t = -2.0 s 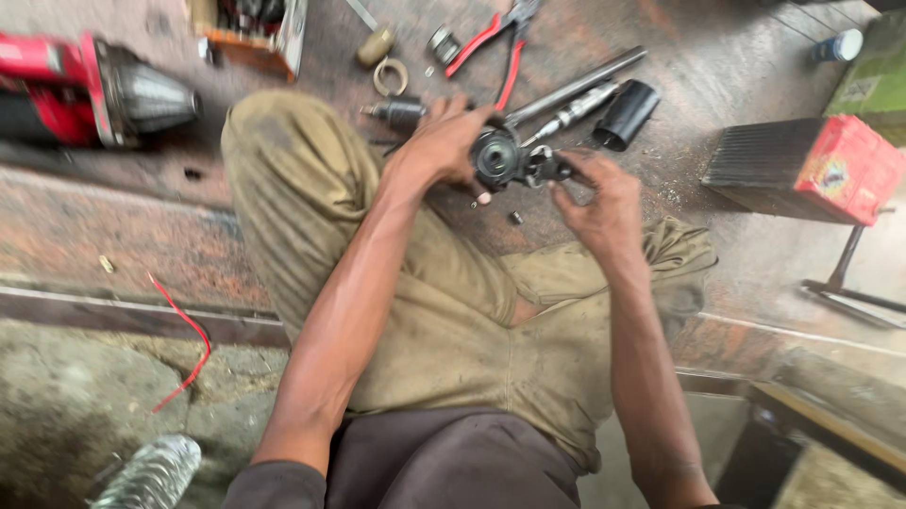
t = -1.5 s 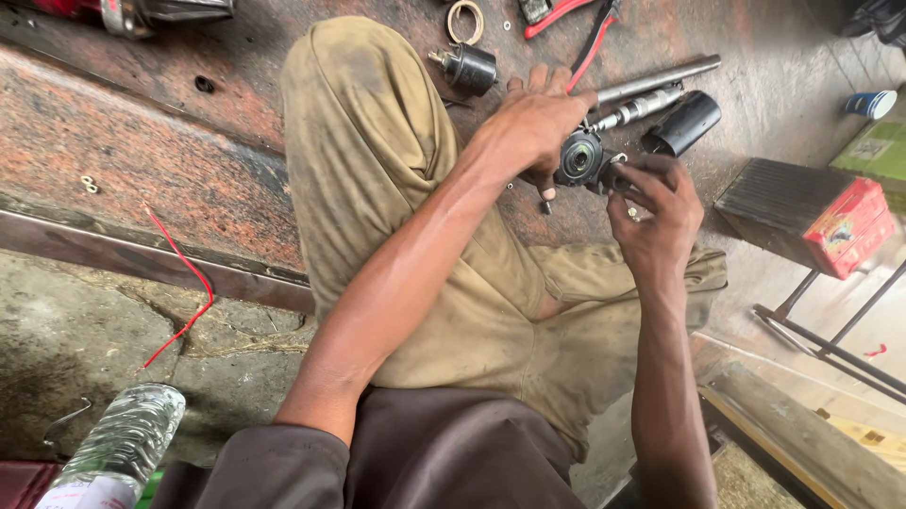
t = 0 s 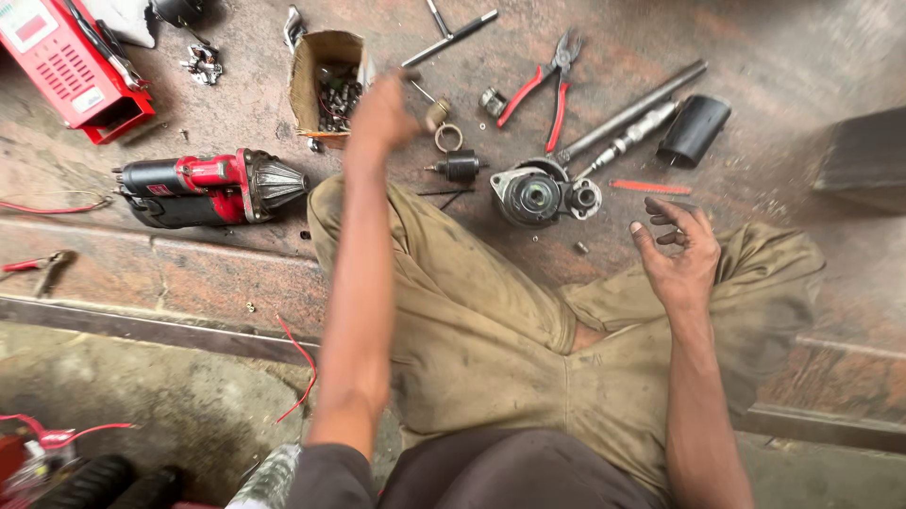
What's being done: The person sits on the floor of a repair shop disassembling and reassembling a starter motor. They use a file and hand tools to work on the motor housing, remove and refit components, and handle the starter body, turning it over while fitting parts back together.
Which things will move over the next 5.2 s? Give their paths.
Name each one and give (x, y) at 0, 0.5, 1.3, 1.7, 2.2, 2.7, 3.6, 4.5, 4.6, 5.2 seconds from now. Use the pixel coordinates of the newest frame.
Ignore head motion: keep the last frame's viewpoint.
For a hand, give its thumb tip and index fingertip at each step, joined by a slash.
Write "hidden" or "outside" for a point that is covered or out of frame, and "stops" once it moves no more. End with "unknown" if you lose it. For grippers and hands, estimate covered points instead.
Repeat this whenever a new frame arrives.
black starter solenoid: (459, 167) (469, 163) (547, 221) (567, 247) (591, 267) (622, 272) (639, 202) (597, 199) stops
left hand: (428, 130)/(419, 76) (463, 164)/(475, 147) (559, 249)/(519, 155) (582, 270)/(549, 186) (593, 289)/(584, 209) (636, 315)/(618, 222) (560, 236)/(559, 178) (568, 217)/(574, 160) (563, 213)/(570, 156) (559, 216)/(566, 160)
right hand: (631, 216)/(647, 188) (627, 226)/(638, 203) (609, 237)/(629, 205) (592, 268)/(600, 244) (596, 290)/(603, 268) (697, 268)/(626, 218) (638, 204)/(651, 179) (585, 218)/(614, 169) stops

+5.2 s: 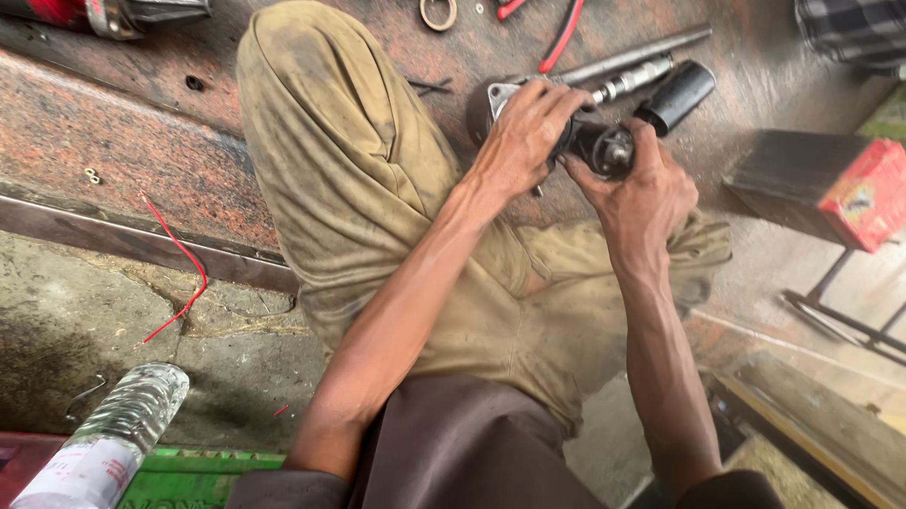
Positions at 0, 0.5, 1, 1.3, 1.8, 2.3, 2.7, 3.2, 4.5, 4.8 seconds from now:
silver starter motor drive housing: (552, 130) (554, 131) (559, 142) (564, 138) (578, 142) (563, 153) (531, 140) (556, 128) stops
black starter solenoid: (604, 148) (596, 146) (595, 143) (602, 146) (612, 135) (578, 104) (524, 82) (521, 73) (480, 96) (479, 98)
left hand: (546, 153)/(585, 92) (554, 160)/(590, 112) (562, 165)/(590, 106) (545, 151)/(598, 98) (575, 177)/(615, 72) (554, 165)/(568, 103) (531, 114)/(526, 38) (515, 99)/(508, 29) (512, 148)/(462, 56) (514, 153)/(460, 60)
right hand: (570, 164)/(627, 126) (574, 161)/(664, 101) (546, 171)/(614, 136) (558, 155)/(632, 130) (596, 190)/(625, 89) (578, 180)/(587, 61) (554, 166)/(540, 51) (534, 138)/(645, 57) (591, 161)/(630, 136) (579, 170)/(608, 146)

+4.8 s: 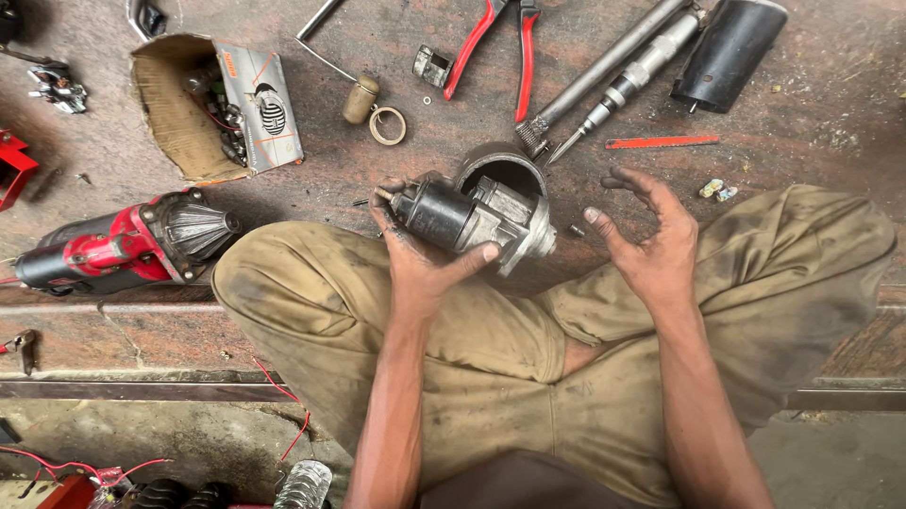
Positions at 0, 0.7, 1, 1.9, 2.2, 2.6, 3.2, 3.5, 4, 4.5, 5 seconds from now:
silver impact screwdriver: (630, 82) (630, 82) (643, 70) (648, 90) stops
left hand: (491, 250)/(407, 183) (481, 257)/(383, 181) (487, 245)/(404, 174) (498, 248)/(416, 179) (497, 257)/(416, 185) (494, 262)/(422, 185) (478, 260)/(418, 182) (474, 267)/(414, 187) (489, 256)/(419, 195) (488, 244)/(418, 189) (486, 242)/(422, 184)
right hand: (599, 214)/(629, 172) (589, 178)/(603, 147) (561, 164)/(567, 141) (572, 201)/(576, 178) (541, 263)/(542, 239) (536, 251)/(520, 235) (534, 230)/(522, 212) (524, 240)/(520, 224) (515, 239)/(509, 224) (546, 233)/(521, 221) (540, 240)/(524, 226)

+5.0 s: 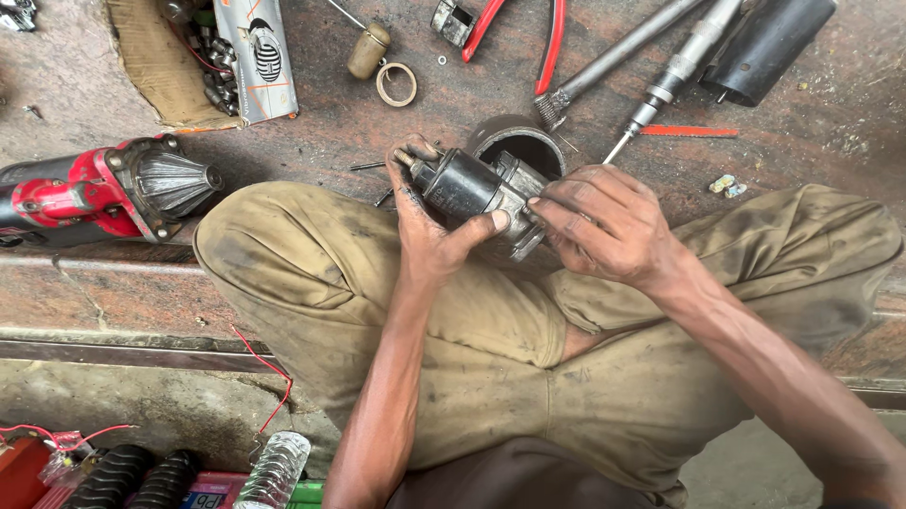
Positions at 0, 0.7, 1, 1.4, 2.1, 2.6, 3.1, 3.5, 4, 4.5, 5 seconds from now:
silver starter motor drive housing: (518, 205) (523, 194) (533, 183) (536, 177) (536, 181) (530, 179) (527, 184) (528, 183) (535, 174) (543, 181) (539, 190)
black starter solenoid: (462, 185) (463, 160) (477, 133) (480, 123) (471, 121) (469, 121) (471, 128) (470, 127) (475, 111) (480, 110) (492, 121)
left hand: (498, 217)/(433, 150) (508, 186)/(449, 121) (517, 160)/(440, 88) (518, 148)/(454, 73) (519, 144)/(436, 53) (521, 142)/(409, 48) (521, 146)/(428, 56) (520, 149)/(424, 55) (539, 128)/(412, 42) (531, 147)/(419, 41) (537, 156)/(431, 35)
right hand: (557, 219)/(545, 203) (557, 199)/(549, 186) (561, 189)/(544, 182) (555, 190)/(543, 180) (560, 184)/(546, 173) (556, 180)/(552, 167) (563, 171)/(556, 164) (561, 189)/(549, 186) (576, 139)/(578, 105) outside unknown

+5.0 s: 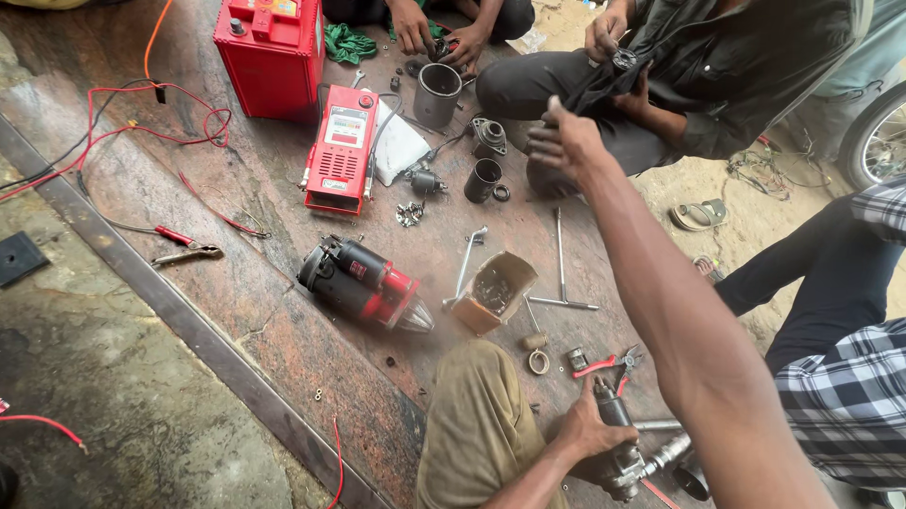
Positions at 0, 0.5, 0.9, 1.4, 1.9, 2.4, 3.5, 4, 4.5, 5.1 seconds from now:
black starter solenoid: (612, 410) (611, 413) (590, 402) (606, 410) (599, 399) (613, 402) hidden hidden hidden (602, 411)
T-handle socket wrench: hidden hidden hidden hidden hidden hidden hidden hidden (451, 107) (649, 105)
left hand: (646, 434)/(587, 360) (645, 440)/(600, 370) (625, 420)/(585, 367) (651, 418)/(607, 370) (644, 417)/(601, 370) (666, 426)/(593, 349) unknown
right hand: (536, 89)/(525, 111) (647, 292)/(633, 267) outside outside/(695, 501) (664, 498)/(672, 478) (792, 441)/(790, 396) unknown

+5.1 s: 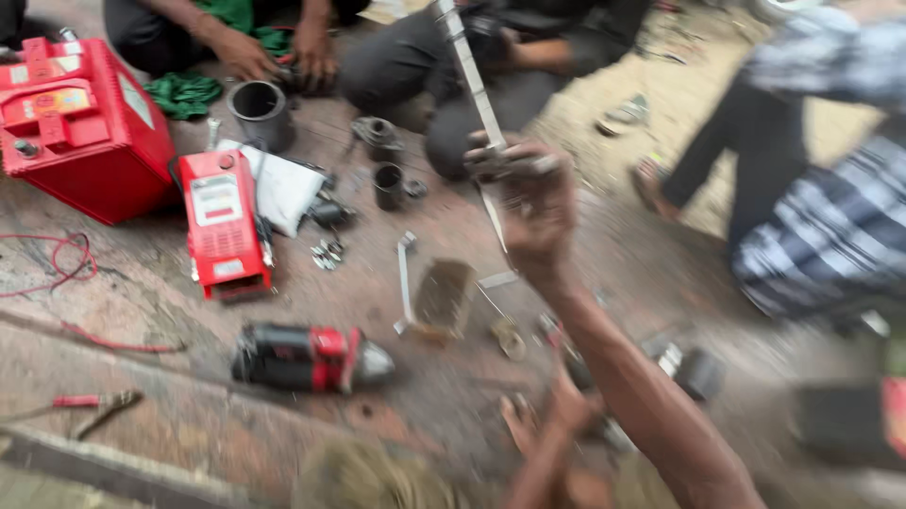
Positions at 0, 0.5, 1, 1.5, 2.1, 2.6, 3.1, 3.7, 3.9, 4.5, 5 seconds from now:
silver starter motor drive housing: (606, 421) (612, 416) (585, 411) (582, 416) stops
black starter solenoid: (578, 370) (584, 368) (552, 365) (549, 368) (552, 371) stops
T-handle socket wrench: (474, 88) outside (658, 447) (622, 441) (630, 441) (633, 440) (627, 443) (622, 437) stops
left hand: (622, 388)/(556, 328) (624, 368)/(583, 324) (578, 374)/(543, 330) (573, 387)/(527, 340) (576, 388)/(525, 338) (582, 391)/(533, 340) (580, 390)/(532, 343) (584, 394)/(544, 348) (585, 394)/(545, 346) (582, 392)/(534, 343) (584, 394)/(527, 340)
right hand: (490, 189)/(510, 163) outside (688, 498)/(690, 480) (655, 482)/(656, 466) (667, 492)/(653, 471) (669, 477)/(664, 453) (660, 482)/(651, 446) (658, 490)/(640, 464) (660, 476)/(639, 478) (663, 482)/(663, 453) (663, 474)/(650, 476)

